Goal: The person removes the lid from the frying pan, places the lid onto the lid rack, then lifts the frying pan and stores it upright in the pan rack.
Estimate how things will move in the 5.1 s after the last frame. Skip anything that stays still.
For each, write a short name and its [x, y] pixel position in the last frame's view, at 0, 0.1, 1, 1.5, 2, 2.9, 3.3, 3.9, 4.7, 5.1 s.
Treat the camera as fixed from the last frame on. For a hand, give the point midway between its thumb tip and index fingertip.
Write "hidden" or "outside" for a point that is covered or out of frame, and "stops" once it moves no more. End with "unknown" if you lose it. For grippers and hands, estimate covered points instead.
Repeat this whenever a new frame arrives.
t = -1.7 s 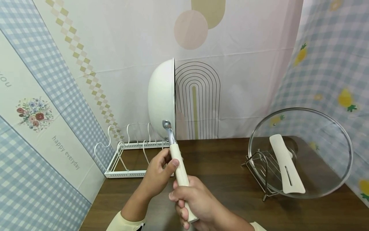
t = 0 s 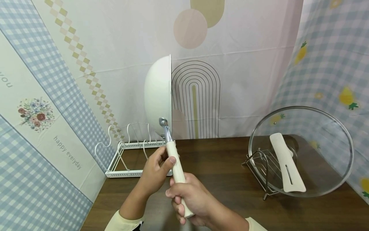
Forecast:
white frying pan: [160, 105] [160, 105] [158, 103] [156, 103] [154, 103] [153, 104] [153, 105] [154, 106] [152, 111] [155, 114]
left hand: [177, 158] [177, 158] [174, 157] [173, 157] [171, 157] [170, 158] [168, 159] [168, 159] [163, 163] [163, 164]
right hand: [172, 193] [172, 193] [168, 193] [166, 193] [164, 194] [163, 195] [162, 195] [161, 195] [154, 201] [152, 203]

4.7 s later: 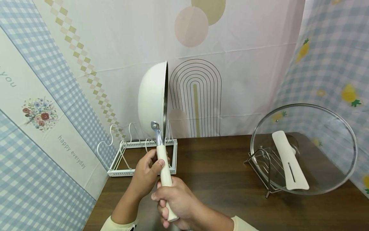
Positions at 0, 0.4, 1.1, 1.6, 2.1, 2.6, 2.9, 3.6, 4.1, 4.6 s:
white frying pan: [153, 108] [156, 111] [158, 114] [160, 115] [162, 114] [163, 116] [163, 117] [162, 120] stops
left hand: [166, 160] [165, 161] [166, 161] [168, 161] [170, 160] [171, 161] [171, 162] [170, 165] [170, 167] [170, 168]
right hand: [158, 197] [156, 199] [157, 199] [161, 197] [165, 194] [165, 195] [165, 195] [165, 198] [165, 200] [166, 202]

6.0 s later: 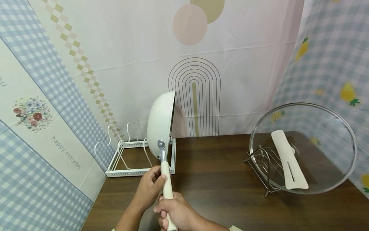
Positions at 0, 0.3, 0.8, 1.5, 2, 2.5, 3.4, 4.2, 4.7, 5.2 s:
white frying pan: [161, 132] [162, 134] [162, 135] [161, 139] [160, 141] [160, 142] [160, 143] stops
left hand: [168, 176] [168, 177] [168, 178] [170, 185] [170, 188] [170, 189] [169, 192] stops
right hand: [160, 210] [160, 210] [159, 213] [161, 221] [161, 224] [161, 225] [170, 215] [177, 211] [178, 211] [180, 208]

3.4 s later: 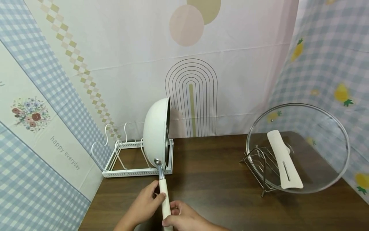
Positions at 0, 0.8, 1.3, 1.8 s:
right hand: [167, 215] [173, 211] [174, 211] [177, 208]

